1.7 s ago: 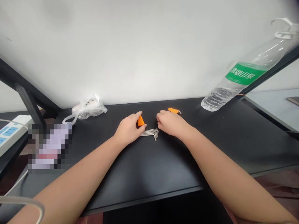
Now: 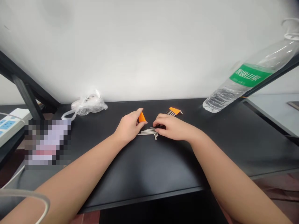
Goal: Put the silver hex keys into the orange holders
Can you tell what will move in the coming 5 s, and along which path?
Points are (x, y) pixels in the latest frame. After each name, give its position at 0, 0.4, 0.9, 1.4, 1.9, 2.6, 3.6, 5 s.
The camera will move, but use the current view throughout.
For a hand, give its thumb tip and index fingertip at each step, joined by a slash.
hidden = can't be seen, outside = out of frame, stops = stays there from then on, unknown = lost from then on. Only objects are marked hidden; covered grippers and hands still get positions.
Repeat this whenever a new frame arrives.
orange hex key holder: (142, 118) (140, 117) (142, 117) (144, 120) (144, 120) (143, 119) (148, 123) (148, 123)
tiny silver hex key: (151, 128) (154, 127) (158, 126) stops
large silver hex key: (149, 134) (145, 136) (155, 116) (154, 120) (148, 124) (146, 123) (150, 127) (151, 128)
left hand: (145, 122)/(143, 110) (141, 121)/(142, 108) (143, 122)/(144, 110) (146, 125)/(147, 113) (146, 125)/(148, 112) (144, 124)/(147, 109) (149, 129)/(152, 115) (148, 128)/(153, 116)
right hand: (158, 130)/(155, 130) (155, 137)/(155, 140) (164, 116)/(162, 117) (160, 120)/(159, 120) (158, 129)/(158, 130) (162, 134)/(160, 135) unknown

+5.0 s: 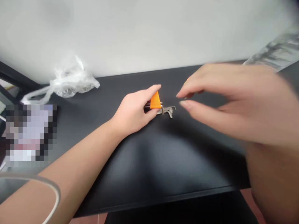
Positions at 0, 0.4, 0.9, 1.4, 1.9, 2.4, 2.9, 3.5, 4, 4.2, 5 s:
orange hex key holder: (156, 101) (148, 96) (147, 96) (148, 98) (148, 99) (149, 97) (150, 95) (154, 100) (151, 93) (153, 96) (149, 94)
large silver hex key: (159, 108) (153, 102) (155, 101) (156, 104) (156, 105) hidden hidden hidden hidden hidden (156, 101)
silver hex key: hidden hidden hidden hidden hidden hidden hidden hidden hidden (160, 99) (165, 87)
silver hex key: hidden (156, 116) (170, 84) (165, 91) (164, 90) (165, 91) (166, 96) (164, 99) (169, 78) (165, 87) (180, 68)
left hand: (156, 109)/(163, 89) (149, 104)/(153, 84) (148, 104)/(152, 83) (149, 106)/(155, 85) (151, 106)/(155, 86) (153, 106)/(156, 85) (150, 103)/(157, 83) (155, 108)/(162, 93) (151, 102)/(157, 81) (154, 104)/(161, 84) (151, 102)/(154, 82)
right hand: (217, 109)/(215, 103) (172, 113)/(171, 117) (188, 83)/(182, 85) (180, 88)/(175, 91) (185, 85)/(172, 91) (189, 90)/(171, 97) (177, 102)/(168, 102) (178, 99)/(169, 109) (171, 97)/(165, 100) (163, 103)/(166, 111) (181, 86)/(179, 97)

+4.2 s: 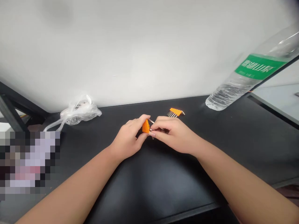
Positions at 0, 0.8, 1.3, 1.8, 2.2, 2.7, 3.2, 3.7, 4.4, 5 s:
orange hex key holder: (146, 127) (143, 124) (142, 124) (143, 126) (144, 126) (139, 122) (144, 125) (137, 120) (141, 122) (147, 128)
silver hex key: (150, 130) (152, 122) (147, 122) (148, 124) (148, 122) (149, 119) (148, 125) (142, 119) hidden hidden
silver hex key: (153, 122) (161, 112) (156, 116) (155, 124) (155, 125) (144, 123) (144, 122) (143, 121) hidden hidden
silver hex key: hidden hidden hidden hidden hidden (149, 136) (149, 136) (149, 135) (153, 119) (151, 126)
left hand: (147, 132)/(151, 119) (145, 130)/(146, 116) (143, 129)/(143, 116) (145, 131)/(145, 118) (146, 131)/(146, 116) (143, 127)/(140, 113) (145, 131)/(146, 117) (138, 125)/(139, 111) (143, 128)/(143, 114) (147, 133)/(151, 122)
right hand: (152, 133)/(154, 138) (162, 123)/(162, 129) (164, 123)/(155, 116) (161, 125)/(158, 128) (155, 127)/(153, 125) (159, 124)/(160, 125) (156, 128)/(152, 134) (159, 133)/(158, 137) (165, 119)/(157, 120) (157, 129)/(151, 131)

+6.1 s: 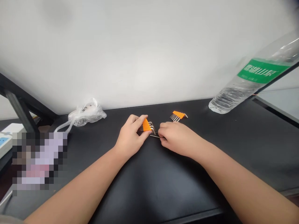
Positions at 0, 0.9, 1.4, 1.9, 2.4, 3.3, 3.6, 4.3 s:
orange hex key holder: (146, 126) (149, 128) (149, 130) (150, 131) (152, 132) (149, 127) (150, 129) (153, 134)
large silver hex key: (153, 130) hidden hidden hidden hidden hidden hidden (160, 142)
thin silver hex key: (155, 136) (156, 124) (157, 126) (156, 125) (157, 129) hidden hidden hidden
thin silver hex key: hidden (160, 129) (160, 129) (160, 129) (159, 128) (155, 125) (156, 125) (157, 128)
left hand: (147, 131)/(148, 117) (150, 134)/(153, 120) (151, 135)/(154, 123) (153, 136)/(154, 124) (154, 136)/(157, 128) (150, 134)/(149, 123) (151, 135)/(150, 124) (156, 141)/(154, 129)
right hand: (164, 137)/(165, 141) (167, 128)/(163, 131) (168, 127)/(161, 132) (166, 126)/(161, 131) (161, 127)/(159, 130) (165, 129)/(164, 132) (165, 128)/(163, 132) (161, 127)/(157, 127)

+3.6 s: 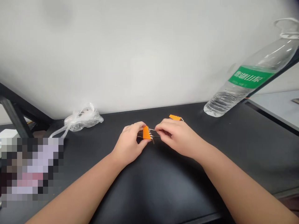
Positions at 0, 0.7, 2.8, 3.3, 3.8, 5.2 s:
orange hex key holder: (146, 133) (150, 139) (156, 137) (157, 137) (153, 135) (148, 134)
tiny silver hex key: (158, 135) (158, 135) (158, 135) (158, 135) hidden (153, 129)
left hand: (147, 139)/(147, 128) (152, 145)/(151, 134) (155, 143)/(153, 128) (154, 143)/(152, 128) (150, 140)/(150, 126) (148, 139)/(150, 128)
right hand: (161, 132)/(159, 137) (156, 132)/(154, 132) unknown

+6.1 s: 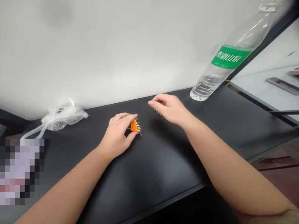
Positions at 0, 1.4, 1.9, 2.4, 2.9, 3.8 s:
orange hex key holder: (134, 126) (121, 113) stops
bunch of silver hex keys: (158, 113) (128, 128) (128, 127) (136, 124) (138, 122) (149, 124)
right hand: (150, 106)/(154, 108) (133, 125)/(129, 119) (133, 117)/(131, 116) (134, 116)/(133, 112) (136, 112)/(136, 112) (148, 112)/(147, 115)

